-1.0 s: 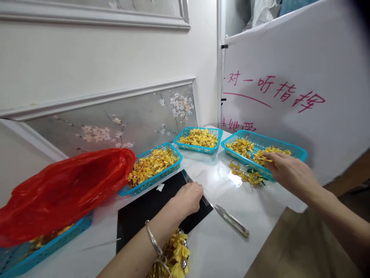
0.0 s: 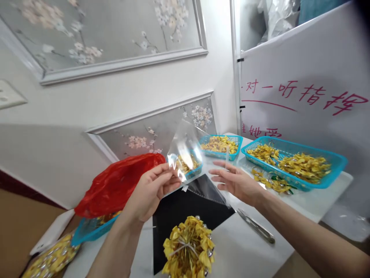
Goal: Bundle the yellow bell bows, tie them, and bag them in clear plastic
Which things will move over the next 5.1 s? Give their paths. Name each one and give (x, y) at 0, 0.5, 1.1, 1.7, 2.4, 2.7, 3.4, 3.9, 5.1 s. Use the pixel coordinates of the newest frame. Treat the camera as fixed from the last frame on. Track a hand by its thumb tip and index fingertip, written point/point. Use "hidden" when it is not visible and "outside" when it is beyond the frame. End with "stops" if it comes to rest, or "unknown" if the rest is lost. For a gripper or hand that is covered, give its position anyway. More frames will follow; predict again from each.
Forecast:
tied bundle of yellow bell bows: (188, 248) (188, 248) (188, 248) (188, 248) outside outside outside outside outside
clear plastic bag: (197, 157) outside outside outside outside outside outside outside outside
left hand: (174, 171)/(176, 169) outside outside outside outside outside outside outside outside
right hand: (219, 169)/(213, 165) outside outside outside outside outside outside outside (166, 276)/(157, 266)

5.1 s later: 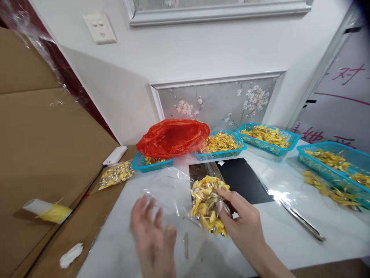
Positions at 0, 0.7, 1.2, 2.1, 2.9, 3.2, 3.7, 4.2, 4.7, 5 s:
tied bundle of yellow bell bows: (209, 204) (202, 209) (204, 202) (191, 206) (190, 204) (191, 201) (200, 204) (201, 217) (192, 213) (197, 218)
clear plastic bag: (184, 193) (193, 196) (199, 206) (190, 209) (189, 210) (191, 201) (196, 200) (205, 211) (194, 209) (204, 216)
left hand: (172, 217)/(143, 198) (207, 215)/(207, 200) (213, 216)/(218, 211) (179, 217)/(190, 227) (164, 205)/(164, 220) (157, 194)/(157, 198) (150, 194)/(149, 189) (180, 196)/(184, 201) (169, 199)/(177, 196) (225, 246)/(228, 234)
right hand: (223, 202)/(215, 193) (219, 215)/(209, 196) (229, 209)/(214, 189) (224, 210)/(212, 220) (217, 202)/(212, 210) (221, 180)/(223, 187) (214, 176)/(215, 179) (240, 192)/(243, 198) (226, 181)/(223, 186) (220, 179)/(214, 184)

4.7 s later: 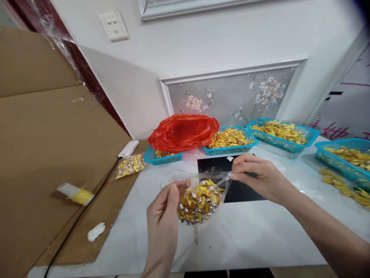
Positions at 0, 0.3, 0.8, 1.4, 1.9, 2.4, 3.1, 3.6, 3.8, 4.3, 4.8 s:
tied bundle of yellow bell bows: (199, 202) (205, 207) (214, 209) (219, 215) stops
clear plastic bag: (202, 197) (211, 205) (228, 216) (238, 218) (236, 216) (232, 214) (232, 214) stops
left hand: (178, 187)/(186, 185) (232, 233)/(234, 222) (252, 233)/(259, 227) (250, 193)/(249, 178) (242, 182)/(244, 178) (243, 183)/(242, 176) (242, 185)/(242, 178) (243, 186)/(242, 177) (243, 186)/(243, 178) (241, 186)/(242, 180) (243, 186)/(245, 178)
right hand: (233, 173)/(230, 177) (227, 171)/(221, 176) (269, 223)/(274, 249) (270, 233)/(277, 253) (270, 195)/(265, 197) (243, 183)/(240, 182) (245, 183)/(239, 189) (245, 182)/(242, 186) (244, 184)/(240, 187) (244, 184)/(239, 189) (243, 183)/(244, 183)

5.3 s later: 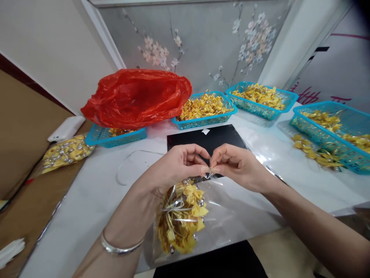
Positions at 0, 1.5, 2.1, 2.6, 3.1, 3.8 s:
clear plastic bag: (190, 215) (187, 217) (185, 219) (181, 216) stops
left hand: (212, 171)/(211, 161) (207, 175)/(210, 164) (204, 177)/(209, 165) (205, 168)/(205, 160) (203, 171)/(208, 162) (200, 162)/(205, 159)
right hand: (213, 169)/(214, 166) (209, 172)/(203, 175) (211, 169)/(204, 180) (219, 166)/(214, 176) (208, 161)/(207, 169) (220, 165)/(214, 174)

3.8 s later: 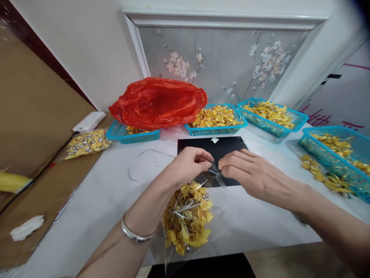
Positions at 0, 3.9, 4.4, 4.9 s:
tied bundle of yellow bell bows: (187, 216) (198, 198) (194, 207) (187, 207)
clear plastic bag: (190, 213) (199, 195) (195, 201) (188, 202)
left hand: (211, 166)/(217, 164) (201, 144)/(199, 144) (183, 151)/(180, 154) (140, 164)/(140, 167)
right hand: (232, 171)/(224, 179) (318, 204)/(302, 192) (222, 168)/(220, 174) (241, 185)/(233, 190)

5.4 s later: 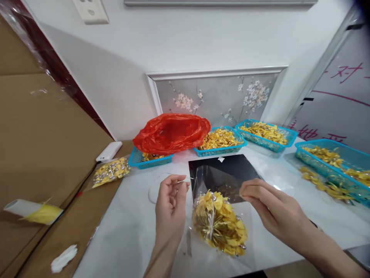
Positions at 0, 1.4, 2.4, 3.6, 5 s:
tied bundle of yellow bell bows: (219, 222) (224, 208) (221, 200) (223, 202) (221, 223)
clear plastic bag: (219, 215) (223, 202) (220, 197) (223, 199) (221, 220)
left hand: (183, 182)/(182, 179) (193, 181)/(197, 184) (187, 184)/(193, 188) (196, 183)/(197, 189) (211, 198)/(217, 202)
right hand: (251, 196)/(243, 202) (249, 175)/(248, 180) (251, 175)/(243, 183) (242, 178)/(243, 183) (224, 192)/(225, 200)

